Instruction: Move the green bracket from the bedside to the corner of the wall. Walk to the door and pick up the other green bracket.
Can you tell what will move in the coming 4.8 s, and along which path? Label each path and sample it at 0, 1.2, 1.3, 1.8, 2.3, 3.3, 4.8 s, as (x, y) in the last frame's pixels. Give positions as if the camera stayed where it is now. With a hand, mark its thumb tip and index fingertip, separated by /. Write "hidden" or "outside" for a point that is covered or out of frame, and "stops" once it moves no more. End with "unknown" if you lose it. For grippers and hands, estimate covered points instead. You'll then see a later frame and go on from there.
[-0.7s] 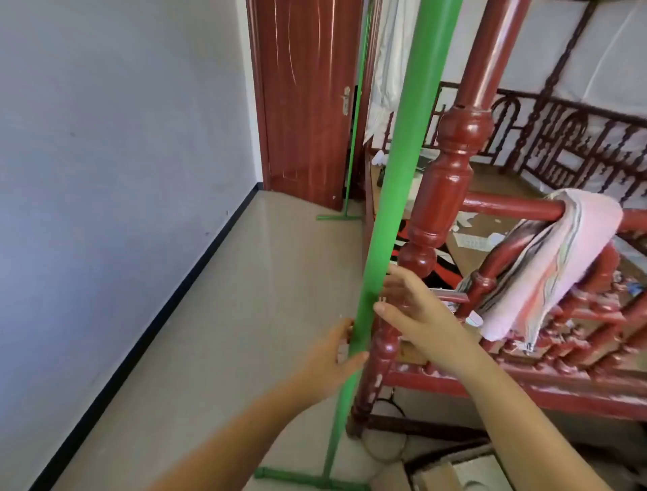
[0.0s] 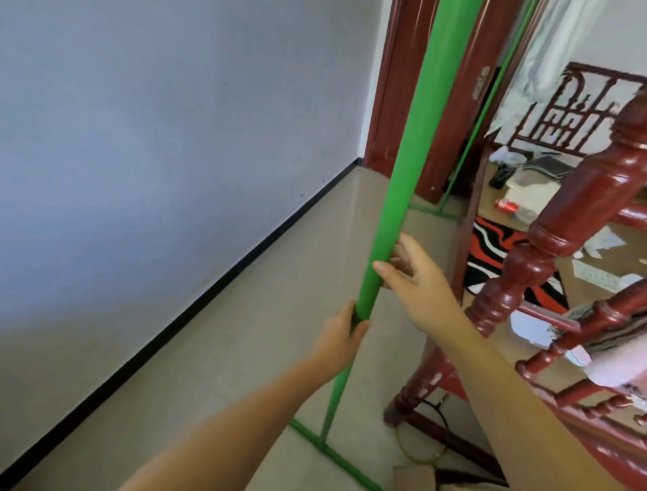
green T-base pole bracket: (387, 238) outside outside outside outside outside outside
left hand: (369, 319)/(364, 315) outside outside outside outside (17, 328)/(12, 304) (387, 159)/(391, 146)
right hand: (372, 262)/(367, 243) outside outside outside outside (162, 309)/(177, 285) (464, 158)/(472, 167)

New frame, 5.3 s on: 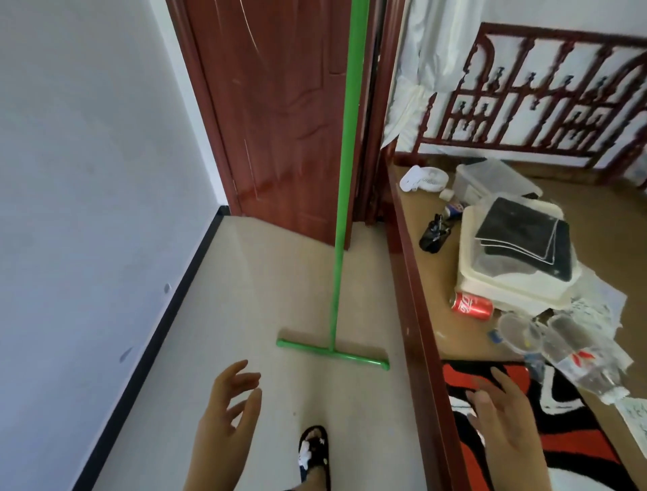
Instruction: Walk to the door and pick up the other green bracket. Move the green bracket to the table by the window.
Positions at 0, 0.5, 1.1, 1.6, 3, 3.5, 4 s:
green T-base pole bracket: (346, 177) (346, 177) (297, 98) (219, 100) (95, 95) (68, 84) (78, 75)

